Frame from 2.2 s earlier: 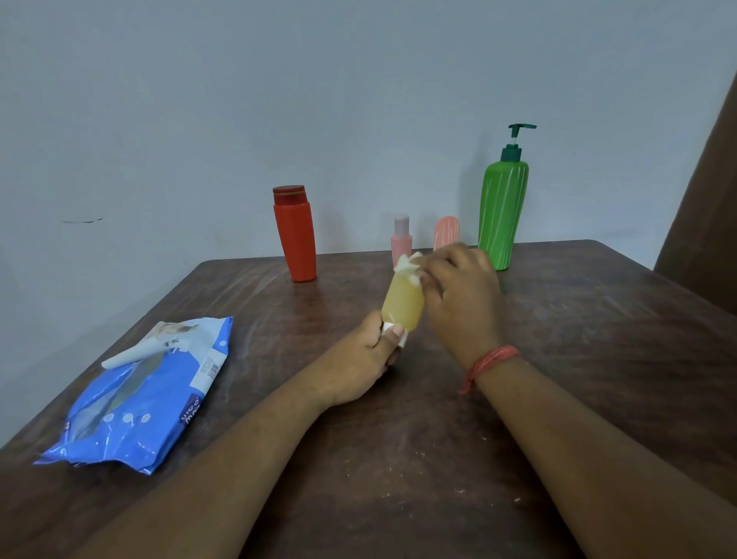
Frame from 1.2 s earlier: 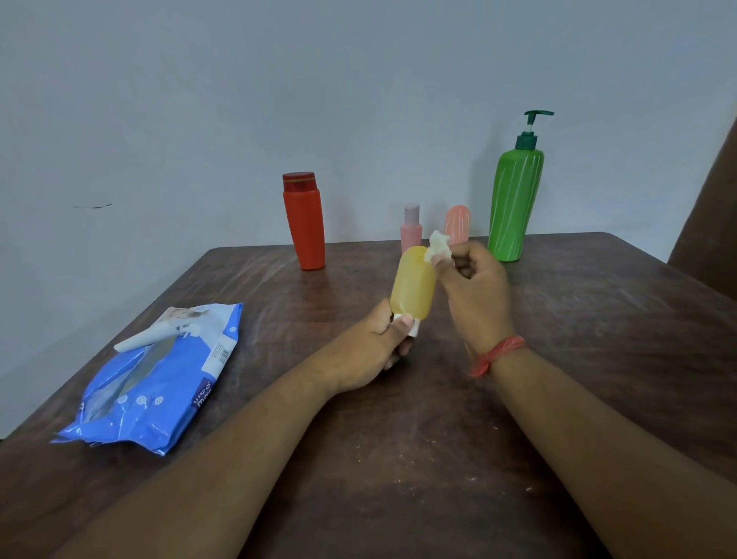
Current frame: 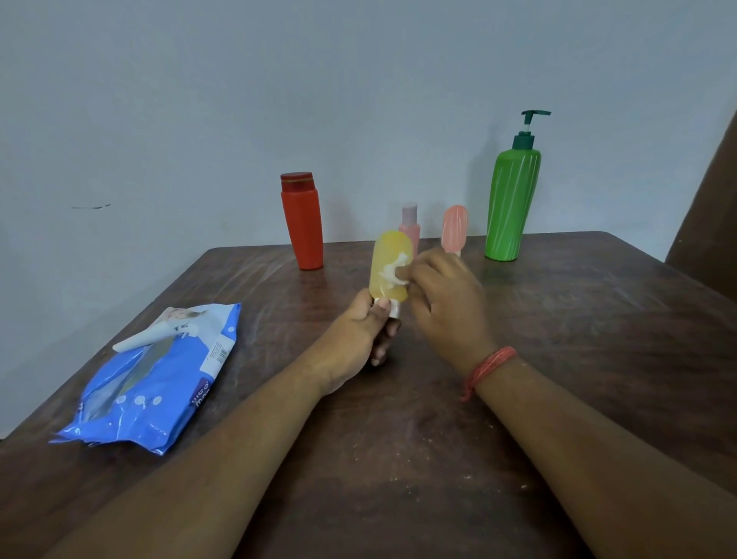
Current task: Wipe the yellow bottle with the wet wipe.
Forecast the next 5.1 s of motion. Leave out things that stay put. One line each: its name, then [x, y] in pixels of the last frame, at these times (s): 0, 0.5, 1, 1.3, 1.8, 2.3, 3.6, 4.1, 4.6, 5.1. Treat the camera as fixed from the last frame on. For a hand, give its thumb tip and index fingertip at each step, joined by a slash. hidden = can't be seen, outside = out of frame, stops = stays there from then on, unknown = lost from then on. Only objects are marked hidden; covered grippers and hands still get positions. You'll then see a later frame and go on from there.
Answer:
yellow squeeze bottle: [389, 271] [401, 283] [392, 274] [398, 276] [380, 265] [369, 257] [384, 263] [374, 268] [405, 291] [389, 271]
white wet wipe: [395, 271] [389, 272] [392, 280] [425, 261] [405, 285] [395, 292] [408, 294] [398, 283] [398, 257] [399, 276]
left hand: [388, 293]/[398, 304] [405, 303]/[411, 314] [395, 296]/[404, 308] [395, 300]/[406, 308] [386, 291]/[393, 284] [377, 286]/[383, 279] [387, 294]/[387, 278] [388, 292]/[386, 281] [417, 318]/[413, 297] [391, 310]/[397, 295]
right hand: [418, 281]/[403, 273] [415, 276]/[405, 269] [412, 287]/[400, 277] [425, 268]/[422, 271] [403, 290]/[400, 297] [401, 292]/[393, 296] [399, 304]/[391, 299] [405, 291]/[402, 284] [417, 267]/[412, 259] [411, 290]/[410, 283]

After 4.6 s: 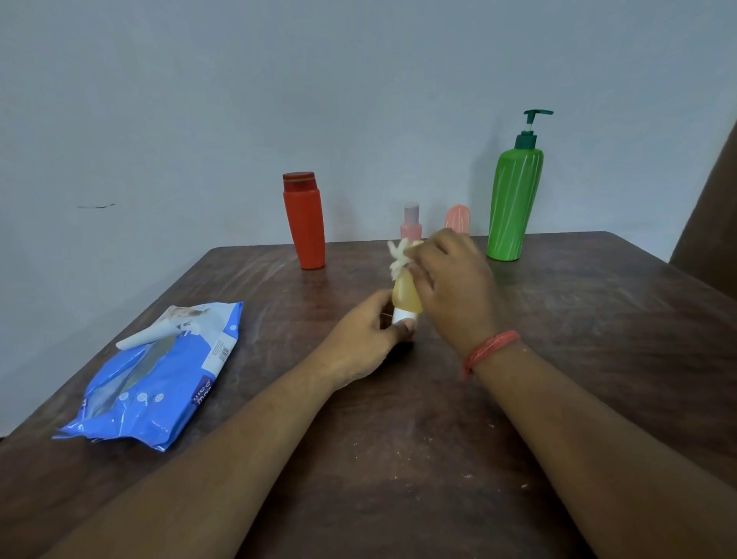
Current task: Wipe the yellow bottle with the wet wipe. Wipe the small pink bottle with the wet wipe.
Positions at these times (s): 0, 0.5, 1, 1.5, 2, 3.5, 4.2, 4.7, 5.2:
yellow squeeze bottle: [407, 290] [390, 271] [384, 276] [362, 274] [367, 241] stops
small pink bottle with lilac cap: [411, 225] [411, 225] [411, 225] [411, 225] [411, 225] [411, 225] [418, 228] [432, 235] [399, 280]
white wet wipe: [400, 257] [400, 275] [409, 290] [420, 285] [443, 268] [479, 269] [502, 261] [485, 256] [424, 251]
left hand: [418, 318]/[414, 297] [392, 309]/[398, 295] [393, 309]/[390, 289] [377, 301]/[354, 295] [373, 265]/[354, 256] [387, 269]/[368, 264] [418, 256]/[396, 247] [438, 262]/[423, 251] [406, 309]/[404, 302]
right hand: [418, 266]/[413, 258] [412, 290]/[412, 283] [409, 293]/[408, 294] [426, 294]/[426, 289] [447, 273]/[446, 258] [471, 275]/[475, 242] [499, 255]/[507, 255] [485, 258]/[489, 247] [440, 257]/[427, 242]

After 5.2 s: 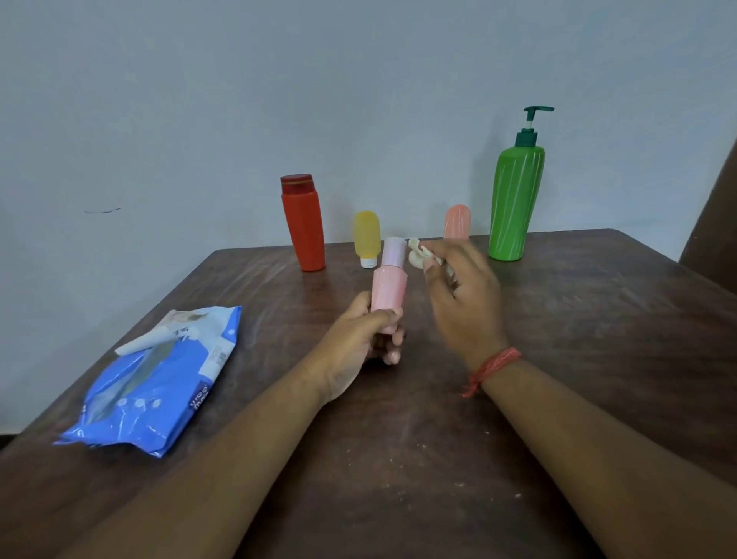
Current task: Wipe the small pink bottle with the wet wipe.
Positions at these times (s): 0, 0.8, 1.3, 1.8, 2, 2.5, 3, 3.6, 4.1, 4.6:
small pink bottle with lilac cap: [389, 286] [393, 291] [391, 288] [396, 289] [399, 289] [405, 289] [409, 289] [407, 290] [366, 278] [374, 283]
white wet wipe: [419, 255] [404, 255] [399, 265] [408, 259] [422, 249] [434, 253] [412, 258] [442, 268] [390, 291] [392, 286]
left hand: [401, 313]/[400, 305] [409, 319]/[409, 305] [406, 318]/[406, 300] [410, 321]/[406, 301] [411, 321]/[407, 304] [415, 327]/[421, 299] [413, 332]/[425, 321] [416, 332]/[423, 324] [393, 299]/[398, 297] [401, 318]/[404, 302]
right hand: [435, 260]/[422, 246] [423, 275]/[406, 257] [427, 283]/[405, 259] [425, 275]/[406, 257] [432, 272]/[414, 251] [431, 275]/[427, 251] [431, 277]/[416, 248] [429, 274]/[419, 240] [403, 291]/[387, 278] [403, 299]/[390, 290]

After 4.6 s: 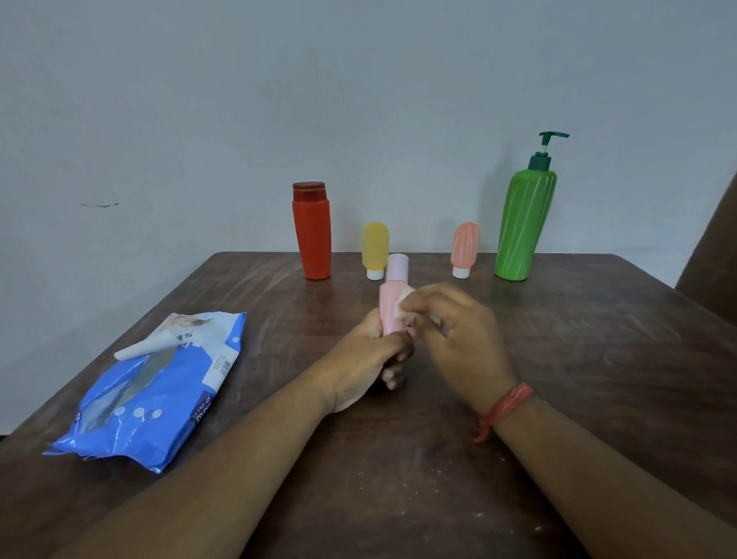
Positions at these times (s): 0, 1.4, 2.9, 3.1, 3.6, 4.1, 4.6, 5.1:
small pink bottle with lilac cap: [394, 299] [393, 299] [403, 301] [413, 305] [412, 288] [416, 285] [388, 287] [380, 292]
white wet wipe: [408, 302] [416, 298] [414, 299] [417, 287] [393, 308] [396, 300] [381, 311] [384, 319]
left hand: [415, 335]/[417, 318] [384, 299]/[411, 309] [418, 333]/[416, 307] [422, 339]/[421, 310] [407, 338]/[413, 324] [411, 335]/[407, 323] [383, 312]/[379, 316] [383, 304]/[396, 302]
right hand: [418, 316]/[406, 306] [411, 308]/[409, 301] [422, 312]/[412, 301] [432, 302]/[421, 292] [416, 331]/[405, 333] [413, 323]/[397, 320] [393, 332]/[382, 323] [396, 331]/[386, 326]

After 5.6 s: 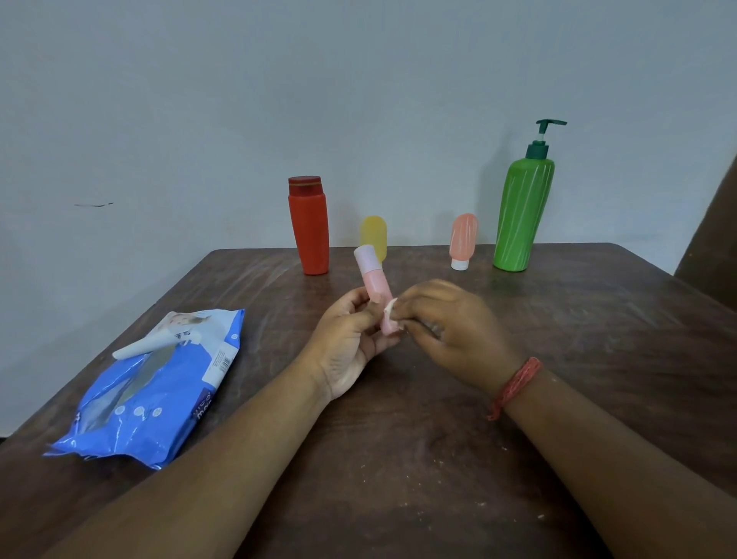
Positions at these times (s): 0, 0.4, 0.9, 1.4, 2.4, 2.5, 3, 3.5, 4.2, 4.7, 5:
small pink bottle with lilac cap: [377, 288] [378, 286] [407, 307] [402, 304] [378, 316] [371, 315] [381, 317] [363, 311] [354, 306] stops
white wet wipe: [389, 313] [390, 311] [421, 285] [425, 300] [387, 299] [380, 310] [398, 299] [387, 358] [375, 339] [373, 328] [352, 333]
left hand: [382, 298]/[391, 291] [373, 295]/[390, 289] [396, 313]/[413, 300] [390, 312]/[406, 298] [367, 287]/[392, 289] [356, 287]/[383, 289] [367, 291]/[393, 292] [348, 286]/[376, 290] [339, 285]/[352, 282] [334, 283]/[349, 284] [335, 286]/[360, 297]
right hand: [403, 323]/[394, 318] [400, 323]/[394, 314] [425, 295]/[419, 287] [419, 296]/[422, 293] [398, 311]/[385, 295] [390, 324]/[380, 311] [399, 310]/[396, 305] [380, 344]/[383, 343] [386, 347]/[379, 343] [374, 341]/[382, 342] [369, 331]/[366, 345]

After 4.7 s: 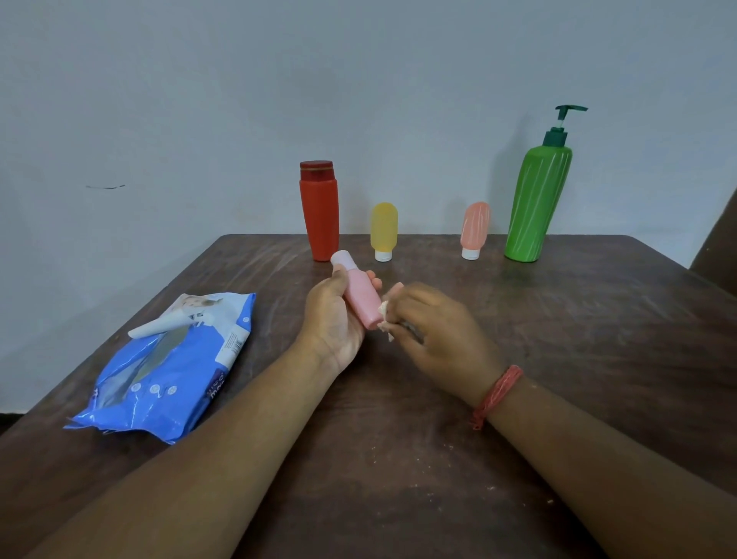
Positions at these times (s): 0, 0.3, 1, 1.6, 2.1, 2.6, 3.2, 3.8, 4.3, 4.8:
small pink bottle with lilac cap: [359, 290] [362, 290] [386, 297] [400, 308] [367, 285] [390, 292] [372, 281] [399, 296] [395, 295] [397, 283]
white wet wipe: [385, 313] [364, 318] [380, 295] [404, 258] [377, 299] [387, 278] [394, 337] [416, 313] [420, 312] [461, 292]
left hand: [346, 269]/[360, 270] [347, 271]/[371, 284] [365, 271]/[397, 275] [390, 279]/[419, 271] [352, 271]/[373, 261] [379, 278]/[399, 265] [355, 267]/[374, 257] [380, 280]/[401, 275] [378, 278]/[393, 278] [405, 316]/[389, 298]
right hand: [386, 326]/[394, 328] [381, 316]/[377, 330] [396, 310]/[380, 299] [419, 286]/[406, 259] [392, 326]/[377, 314] [408, 294]/[391, 279] [385, 328]/[394, 325] [409, 308]/[419, 307] [415, 308]/[423, 307] [459, 281]/[465, 285]

